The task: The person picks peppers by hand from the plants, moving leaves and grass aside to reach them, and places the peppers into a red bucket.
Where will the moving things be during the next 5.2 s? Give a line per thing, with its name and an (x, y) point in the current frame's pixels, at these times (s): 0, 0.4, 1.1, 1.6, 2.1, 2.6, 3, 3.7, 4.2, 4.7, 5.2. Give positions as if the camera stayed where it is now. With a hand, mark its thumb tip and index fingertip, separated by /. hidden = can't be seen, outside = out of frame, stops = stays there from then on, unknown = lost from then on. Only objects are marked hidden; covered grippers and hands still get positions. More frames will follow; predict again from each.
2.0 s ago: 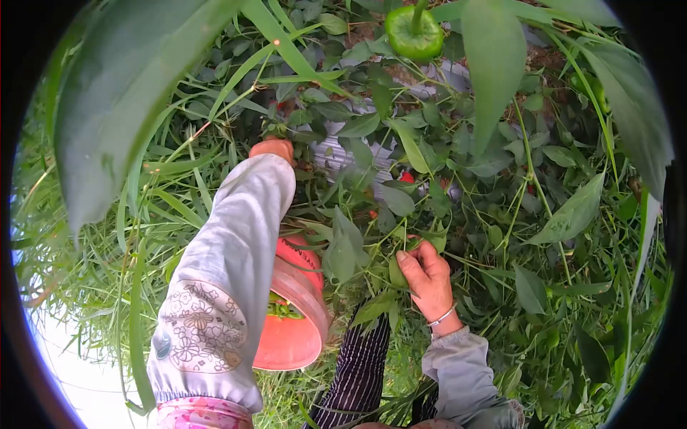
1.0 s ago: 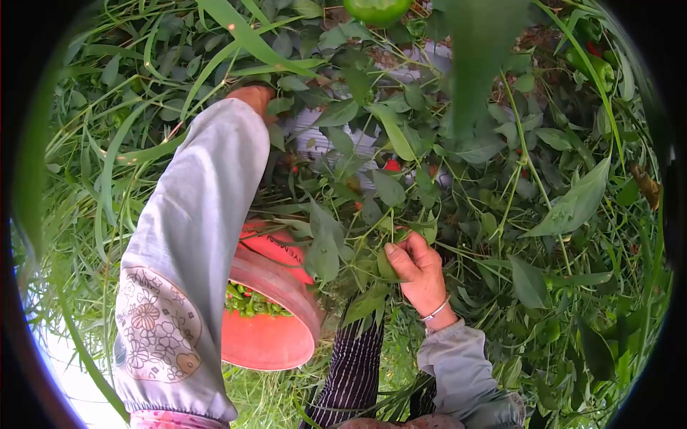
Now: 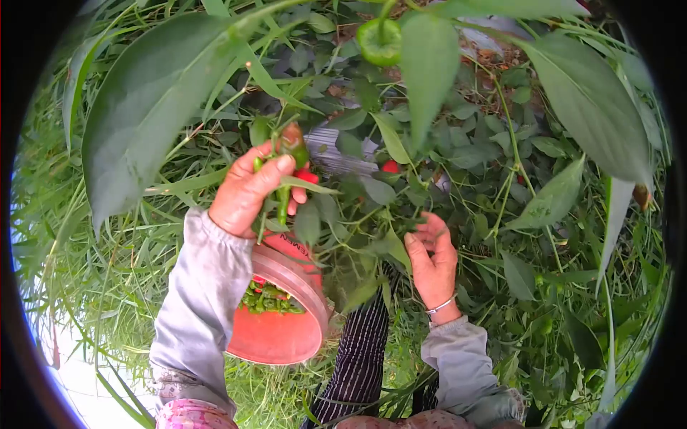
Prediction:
handful of green and red peppers: (286, 172) (377, 246) (414, 291) (415, 333) (270, 346) hidden hidden hidden hidden hidden hidden
handful of green peppers: hidden hidden hidden hidden hidden hidden hidden hidden (651, 143) (583, 83) (626, 166)
long-stemmed pepper plant: hidden hidden hidden hidden hidden hidden (664, 260) (655, 249) (647, 238) (639, 229) (635, 227)
left hand: (286, 155)/(300, 148) (395, 256)/(391, 230) (427, 297)/(422, 267) (427, 343)/(423, 311) (284, 352)/(275, 326) (474, 391)/(484, 365) (603, 64)/(571, 55) (621, 105)/(608, 85) unknown
right hand: (409, 237)/(425, 213) (408, 274)/(404, 264) (400, 352)/(392, 331) (395, 387)/(390, 384) (406, 428)/(399, 403) unknown

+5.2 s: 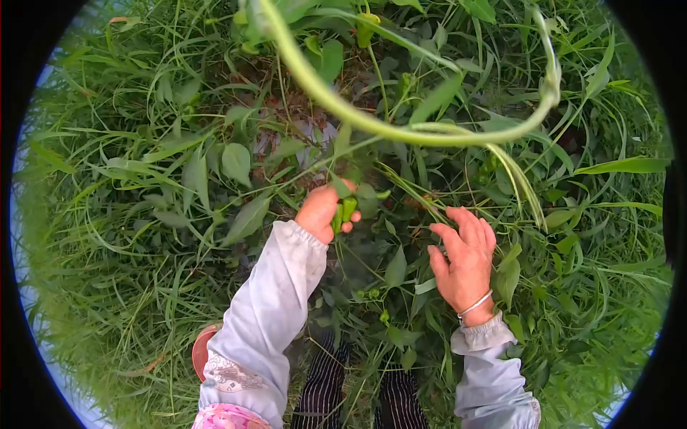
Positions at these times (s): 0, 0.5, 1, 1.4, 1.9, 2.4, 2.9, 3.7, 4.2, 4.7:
handful of green peppers: (345, 212) (279, 173) (272, 192) (287, 241) (299, 317) (320, 353) (279, 359) (257, 346) (243, 359) (232, 369)
left hand: (351, 184)/(357, 187) (287, 140)/(282, 141) (281, 147)/(292, 160) (292, 213)/(303, 214) (303, 302)/(312, 300) (327, 341)/(335, 333) (280, 359)/(293, 343) (272, 351)/(265, 333) (287, 368)/(283, 349) (241, 376)/(234, 365)
right hand: (438, 253)/(441, 230) (436, 255)/(438, 230) (439, 253)/(442, 228) (419, 83)/(417, 75) (376, 90)/(373, 71) (429, 127)/(431, 120) (309, 359)/(290, 343) (248, 343)/(259, 322) (249, 355)/(260, 352) (263, 332)/(264, 306)

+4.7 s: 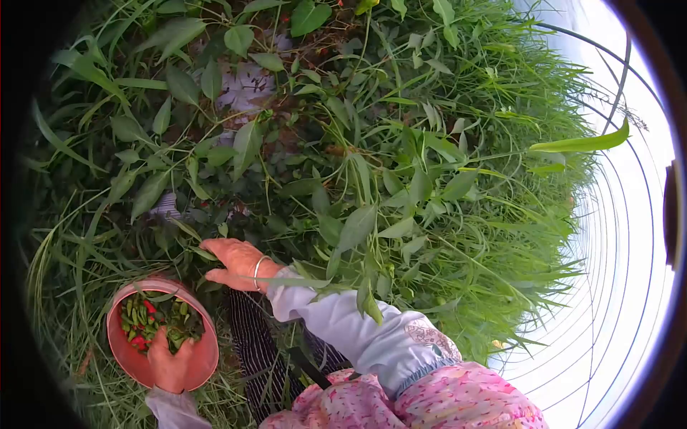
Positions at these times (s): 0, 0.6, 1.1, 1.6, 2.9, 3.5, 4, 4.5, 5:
handful of green peppers: hidden hidden hidden hidden (365, 232) (353, 236) (381, 219) (399, 208) (412, 200)
long-stemmed pepper plant: (363, 182) (375, 187) (328, 209) (313, 227) (283, 241) (278, 240) (280, 242) (280, 241) (316, 225)
tall grass stalk with roots: hidden hidden hidden hidden (416, 176) (416, 176) (375, 173) (365, 182) (444, 185)
left hand: (188, 343)/(175, 330) (196, 300)/(190, 284) (368, 200)/(374, 186) (348, 218)/(353, 206) (307, 238)/(314, 224) (299, 241)/(310, 227) (299, 241)/(306, 227) (296, 243)/(306, 228) (340, 213)/(343, 207)
right hand: (212, 275)/(207, 245) (380, 207)/(390, 173) (315, 255)/(317, 232) (375, 212)/(380, 201) (357, 231)/(353, 226) (340, 232)/(349, 226) (337, 161)/(341, 148) (320, 189)/(311, 178) (421, 208)/(415, 205)

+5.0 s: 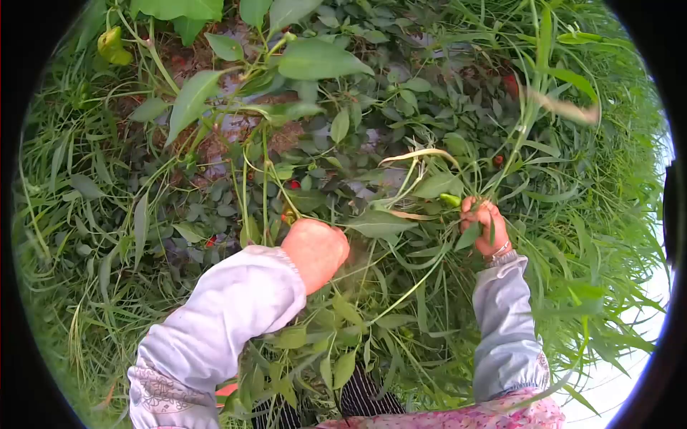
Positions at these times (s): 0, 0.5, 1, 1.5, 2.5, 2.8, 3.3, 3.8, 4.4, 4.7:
handful of green peppers: (457, 202) (467, 263) (433, 307) (414, 261) (319, 199) (315, 218) (310, 251) (302, 281) (284, 298) (285, 281)
long-stemmed pepper plant: (301, 268) (322, 266) (309, 290) (299, 272) (279, 271) (273, 263) (274, 270) (286, 273) (263, 272) (280, 277)
tall grass stalk with roots: (488, 193) (507, 259) (507, 278) stops
left hand: (324, 254)/(333, 240) (387, 275)/(412, 252) (396, 296)/(428, 277) (394, 293)/(403, 286) (348, 302)/(352, 295) (339, 225)/(340, 201) (262, 237)/(262, 214) (314, 254)/(323, 232) (273, 294)/(284, 281) (307, 309)/(312, 298)
right hand: (471, 213)/(463, 209) (472, 264)/(469, 258) (440, 306)/(436, 295) (406, 246)/(398, 238) (313, 202)/(310, 194) (308, 230)/(305, 224) (288, 260)/(286, 243) (284, 272)/(283, 253) (273, 282)/(271, 254) (271, 284)/(267, 258)

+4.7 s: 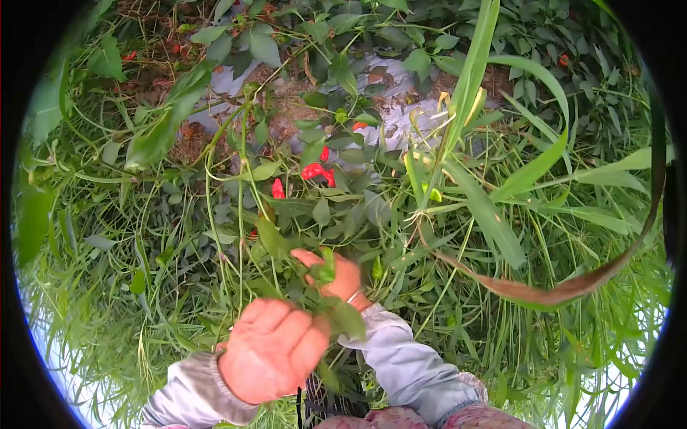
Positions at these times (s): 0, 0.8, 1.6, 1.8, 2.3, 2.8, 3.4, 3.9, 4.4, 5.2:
handful of green peppers: (323, 271) hidden hidden (292, 296) hidden hidden (287, 286) (282, 284) (284, 285) (376, 94)
long-stemmed pepper plant: (274, 295) (226, 220) (235, 225) (235, 224) (235, 223) (235, 222) (255, 251) (256, 242) (262, 257) (281, 299)
left hand: (308, 334)/(310, 322) (347, 96)/(337, 93) (378, 187)/(384, 171) (358, 118)/(359, 118) (365, 113)/(361, 104) (390, 204)/(387, 190) (257, 89)/(248, 78) (266, 95)/(264, 82) (347, 43)/(345, 32) (279, 91)/(276, 76)
right hand: (308, 278)/(295, 250) (301, 290)/(298, 276) (302, 289)/(297, 282) (297, 282)/(295, 272) (295, 283)/(299, 274) (292, 285)/(284, 261) (291, 284)/(277, 252) (293, 291)/(278, 249) (298, 288)/(280, 248) (362, 160)/(363, 127)

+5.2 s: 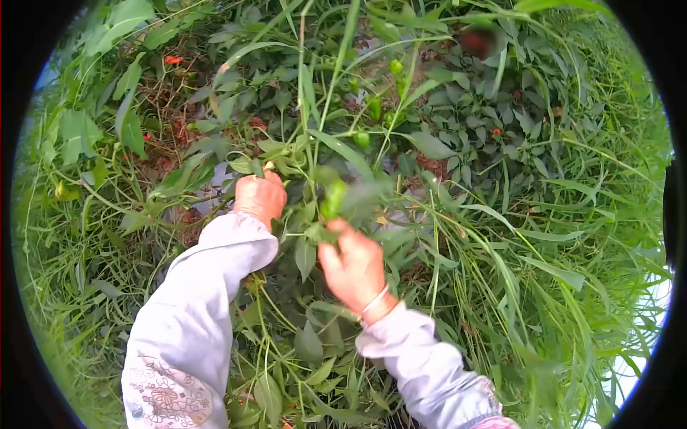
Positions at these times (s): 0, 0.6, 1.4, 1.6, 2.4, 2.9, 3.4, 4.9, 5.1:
handful of green peppers: (333, 201) (340, 168) hidden hidden hidden hidden hidden hidden hidden
handful of green peppers: hidden hidden (225, 371) outside hidden hidden hidden hidden hidden
branch bearing green peppers: (370, 134) (326, 126) (237, 192) (228, 254) (242, 299) (212, 356) (239, 328) (240, 325) (243, 333)
left hand: (267, 192)/(264, 180) (272, 216)/(271, 204) (236, 382)/(240, 367) outside outside outside/(215, 425) outside (277, 394)/(267, 375) (269, 409)/(258, 390)
right hand: (326, 244)/(326, 223) (320, 142)/(312, 130) (243, 247)/(234, 224) (254, 287)/(245, 262) (282, 289)/(270, 292) (252, 335)/(255, 331) (245, 340)/(254, 332) (275, 344)/(254, 319) (270, 344)/(258, 321)

